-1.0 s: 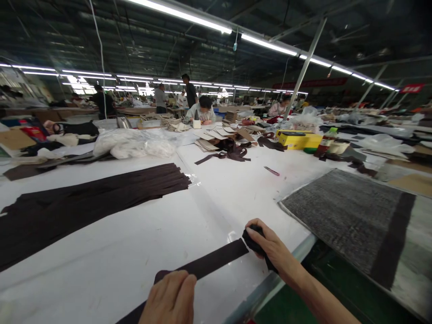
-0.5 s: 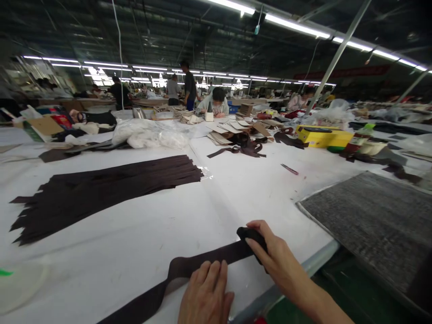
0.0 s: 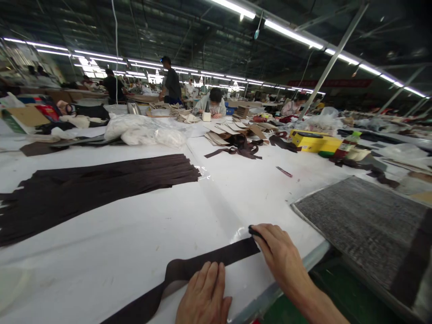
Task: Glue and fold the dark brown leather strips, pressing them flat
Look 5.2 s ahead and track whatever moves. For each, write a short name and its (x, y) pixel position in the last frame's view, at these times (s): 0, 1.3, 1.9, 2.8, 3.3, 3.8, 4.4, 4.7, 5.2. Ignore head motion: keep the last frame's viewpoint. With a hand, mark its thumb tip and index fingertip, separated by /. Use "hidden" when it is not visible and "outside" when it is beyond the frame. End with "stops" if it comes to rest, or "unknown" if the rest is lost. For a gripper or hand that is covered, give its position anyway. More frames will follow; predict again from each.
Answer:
black wiping cloth: (255, 233) (268, 230) (229, 241) (213, 260) (237, 231) (241, 227) (227, 234) stops
left hand: (225, 292)/(224, 265) (214, 289)/(216, 268) stops
right hand: (252, 238)/(244, 231) (275, 243)/(256, 228) (252, 254)/(230, 239) (238, 263)/(212, 249) (250, 248)/(226, 235) (250, 233)/(234, 222) (222, 240)/(224, 231) stops

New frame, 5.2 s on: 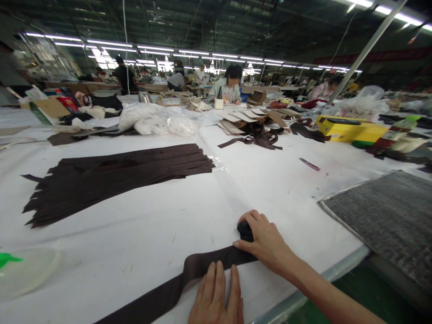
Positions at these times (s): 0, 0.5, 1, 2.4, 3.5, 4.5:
dark brown leather strip: (192, 267) (192, 267) (192, 267) (192, 267) (191, 269) (176, 297)
black wiping cloth: (246, 231) (245, 233) (247, 231) (245, 241) (241, 220) (280, 233)
left hand: (231, 290)/(235, 269) (230, 290)/(234, 269) (230, 291)/(234, 269) (231, 291)/(235, 269) (232, 292)/(234, 269) outside/(179, 301)
right hand: (240, 240)/(240, 228) (239, 239)/(240, 228) (241, 238)/(240, 229) (258, 239)/(251, 239) (253, 225)/(245, 226) (281, 219)/(277, 216)

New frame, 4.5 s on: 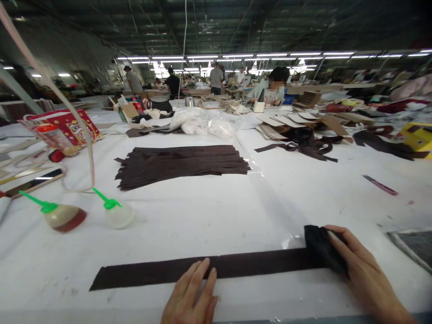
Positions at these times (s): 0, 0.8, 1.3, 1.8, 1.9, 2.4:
dark brown leather strip: (213, 266) (219, 267) (224, 267) (220, 266) (221, 266) (224, 266)
black wiping cloth: (324, 248) (237, 251) (216, 258) (236, 278) (235, 272) (248, 251)
right hand: (327, 232)/(322, 229) (242, 255)/(238, 256) (224, 244)/(212, 236) (228, 253)/(226, 248) (229, 249)/(225, 250) (243, 252)/(238, 230)

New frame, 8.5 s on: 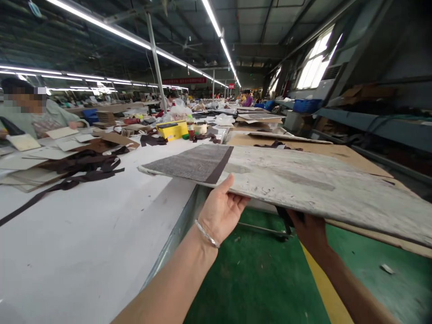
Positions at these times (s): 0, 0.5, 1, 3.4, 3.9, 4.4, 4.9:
large glue-stained grey board: (290, 182) (277, 186) (257, 190) stops
dark brown leather strip: (221, 165) (221, 165) (221, 165) hidden hidden hidden outside
left hand: (233, 175)/(238, 174) (233, 199)/(237, 196) (188, 238)/(197, 231) (194, 235)/(204, 222) (190, 238)/(203, 222) (176, 226)/(185, 216) unknown

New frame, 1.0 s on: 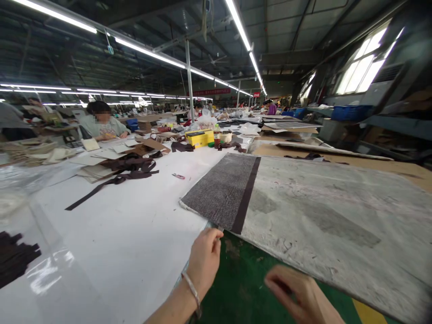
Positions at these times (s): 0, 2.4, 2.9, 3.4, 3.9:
dark brown leather strip: (248, 191) hidden hidden hidden outside
left hand: (221, 245)/(229, 240) (225, 244)/(235, 232) (221, 246)/(234, 232) (211, 232)/(219, 223) outside

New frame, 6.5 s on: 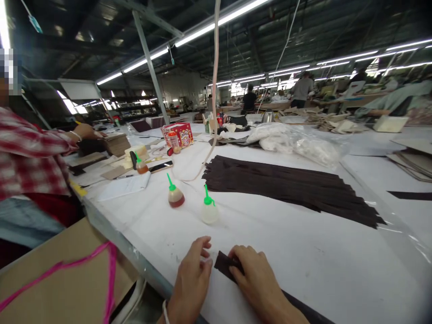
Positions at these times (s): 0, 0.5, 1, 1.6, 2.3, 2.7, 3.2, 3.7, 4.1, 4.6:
dark brown leather strip: (307, 311) (302, 305) (301, 304) (301, 303) (310, 310) outside outside outside outside outside
left hand: (215, 261)/(218, 245) (215, 278)/(224, 265) (214, 274)/(222, 264) (214, 273)/(223, 262) (210, 273)/(223, 266) (212, 270)/(228, 260) (217, 270)/(239, 263) (215, 268)/(243, 268) (259, 296)/(280, 289) (261, 303)/(293, 303)
right hand: (238, 267)/(229, 262) (238, 261)/(226, 260) (237, 264)/(223, 261) (234, 272)/(223, 258) (244, 272)/(227, 252) (251, 278)/(245, 280) (262, 289)/(253, 283) (296, 311)/(282, 310) (301, 318)/(294, 318) outside

